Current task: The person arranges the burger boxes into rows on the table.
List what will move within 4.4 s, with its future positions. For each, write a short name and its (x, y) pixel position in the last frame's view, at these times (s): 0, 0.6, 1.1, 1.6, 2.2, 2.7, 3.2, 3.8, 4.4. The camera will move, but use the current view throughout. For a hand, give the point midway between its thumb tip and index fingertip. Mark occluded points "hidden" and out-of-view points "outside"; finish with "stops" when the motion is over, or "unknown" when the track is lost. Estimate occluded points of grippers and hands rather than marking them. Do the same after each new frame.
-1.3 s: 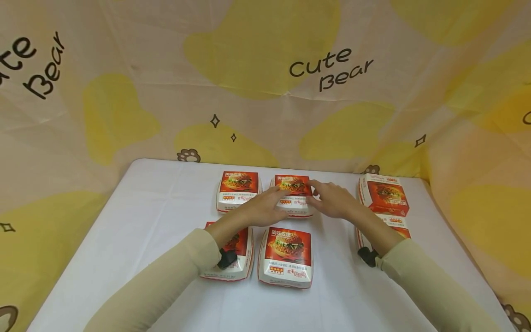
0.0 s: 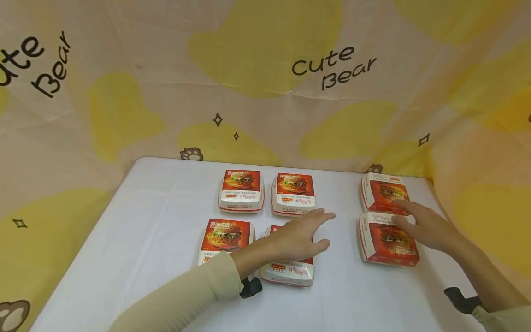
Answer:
red and white burger box: (388, 240) (388, 240) (385, 240) (376, 241) (365, 245) (362, 246) (362, 252) stops
left hand: (330, 228) (339, 244) (338, 245) (346, 251) (355, 267) (353, 269) (353, 261) (351, 263) (352, 271)
right hand: (388, 212) (396, 223) (392, 225) (381, 226) (370, 229) (367, 226) (367, 236) (363, 230) (362, 234)

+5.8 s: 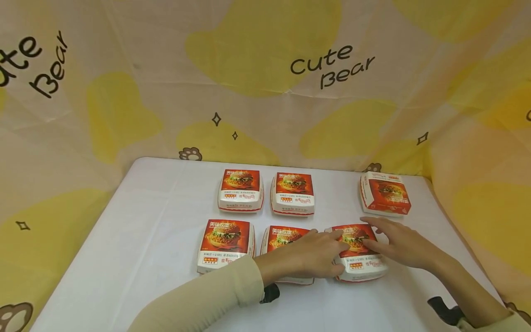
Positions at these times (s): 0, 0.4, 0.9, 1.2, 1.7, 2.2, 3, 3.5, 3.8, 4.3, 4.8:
red and white burger box: (385, 194) (385, 194) (385, 194) (385, 194) (385, 194) (384, 193) (379, 193) (371, 194) (366, 195) (359, 197) (353, 198)
left hand: (346, 261) (345, 263) (345, 262) (349, 246) (336, 201) (335, 185) (341, 190) (347, 196) (351, 201) (354, 211) (350, 210)
right hand: (358, 234) (359, 241) (359, 242) (365, 227) (383, 194) (391, 180) (386, 185) (378, 187) (372, 188) (363, 189) (358, 189)

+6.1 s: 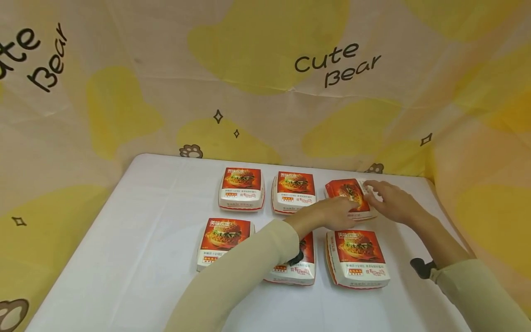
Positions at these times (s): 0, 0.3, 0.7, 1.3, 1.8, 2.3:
left hand: (357, 214) (354, 214) (351, 218) (358, 215) (344, 223) (345, 215)

